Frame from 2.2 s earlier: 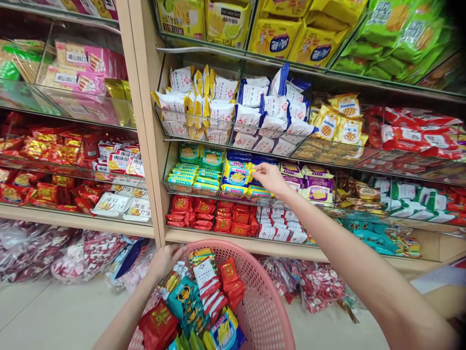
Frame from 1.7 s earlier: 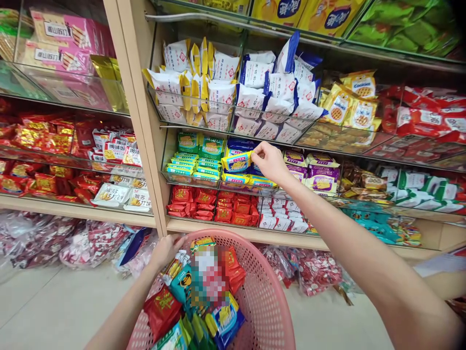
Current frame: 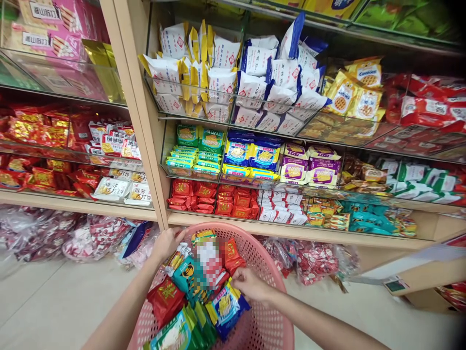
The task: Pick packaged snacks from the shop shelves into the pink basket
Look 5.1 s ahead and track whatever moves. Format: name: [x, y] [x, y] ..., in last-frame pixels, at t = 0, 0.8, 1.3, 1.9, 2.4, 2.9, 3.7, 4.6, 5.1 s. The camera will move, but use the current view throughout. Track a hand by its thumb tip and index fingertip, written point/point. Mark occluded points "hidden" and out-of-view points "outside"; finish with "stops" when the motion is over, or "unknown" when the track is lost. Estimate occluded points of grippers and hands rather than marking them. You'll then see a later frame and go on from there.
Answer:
pink plastic basket: [213, 294] [212, 295] [213, 293] [217, 279] [219, 273] [220, 271] [219, 271] [219, 272] [217, 275]
right hand: [232, 285]/[233, 283] [230, 310]/[227, 296] [227, 314]/[223, 299] [242, 282]/[236, 269] [272, 158]/[270, 144] [265, 158]/[268, 142] [264, 160]/[266, 143] [267, 161]/[267, 145] [265, 161]/[266, 141]

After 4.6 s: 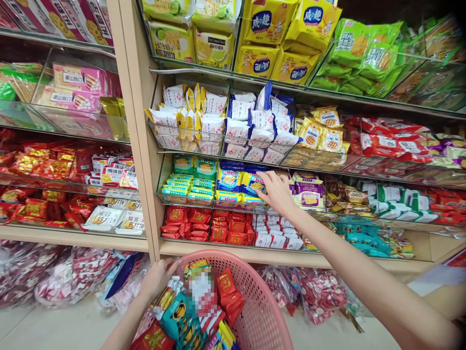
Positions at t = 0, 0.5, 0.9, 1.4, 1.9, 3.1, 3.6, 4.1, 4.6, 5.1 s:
pink plastic basket: [215, 312] [213, 317] [211, 332] [210, 336] [210, 331] [211, 329] [213, 320] [215, 309] stops
blue and yellow cracker packet: [254, 183] [256, 184] [254, 208] [227, 349] outside [218, 347] stops
right hand: [257, 188]/[257, 174] [256, 188]/[256, 170] [256, 214]/[252, 187] outside/[218, 334] outside/[208, 338] unknown

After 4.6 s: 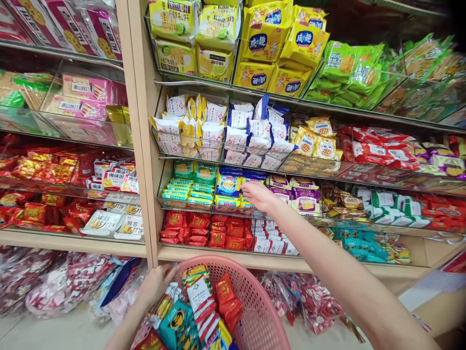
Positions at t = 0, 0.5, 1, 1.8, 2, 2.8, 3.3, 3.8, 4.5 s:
pink plastic basket: [217, 315] [215, 317] [214, 316] [211, 329] [211, 334] outside [208, 336] [210, 326] [212, 312]
blue and yellow cracker packet: [229, 185] [229, 185] [229, 185] [230, 184] [233, 184] [222, 348] outside [209, 349] hidden
right hand: [238, 188]/[242, 186] [235, 188]/[238, 187] [233, 188]/[237, 188] [231, 184]/[235, 185] [237, 182]/[242, 185] [225, 334]/[230, 334] [211, 347]/[218, 338] [221, 346]/[223, 337] [249, 178]/[248, 177]

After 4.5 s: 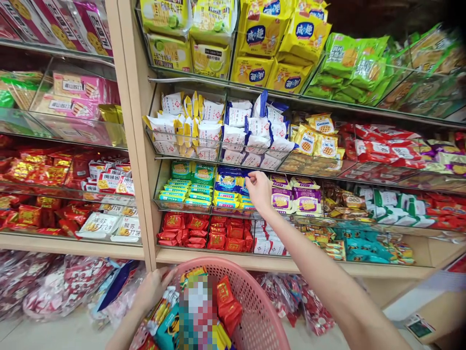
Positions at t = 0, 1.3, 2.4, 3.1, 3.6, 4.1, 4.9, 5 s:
pink plastic basket: [211, 316] [212, 311] [213, 312] [210, 339] outside [209, 335] [212, 326] [213, 324]
blue and yellow cracker packet: hidden [248, 175] [235, 175] [237, 227] outside outside outside outside
right hand: [248, 178]/[247, 177] [244, 173]/[243, 176] [244, 175]/[251, 180] [258, 234]/[266, 239] [231, 336]/[240, 343] outside unknown

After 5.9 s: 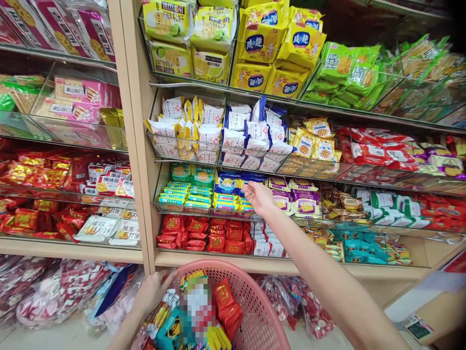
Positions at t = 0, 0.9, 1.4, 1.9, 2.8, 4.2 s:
pink plastic basket: [213, 317] [214, 316] [214, 316] [214, 319] outside [207, 339]
blue and yellow cracker packet: [253, 178] [253, 178] [253, 177] [249, 180] [239, 289] outside
right hand: [248, 182]/[250, 183] [266, 181]/[266, 180] [263, 183]/[262, 181] [259, 182]/[264, 184] [265, 295]/[267, 296] outside

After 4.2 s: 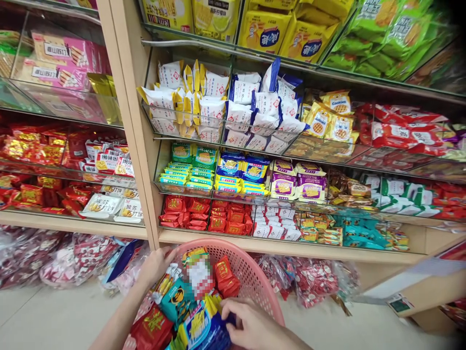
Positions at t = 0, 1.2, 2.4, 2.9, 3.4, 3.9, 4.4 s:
pink plastic basket: [207, 304] [212, 290] stops
blue and yellow cracker packet: [204, 326] [204, 313] hidden hidden hidden hidden hidden
right hand: [233, 328]/[223, 326] [259, 166]/[258, 163] [242, 162]/[243, 157] [245, 162]/[243, 158] [245, 162]/[242, 160] stops

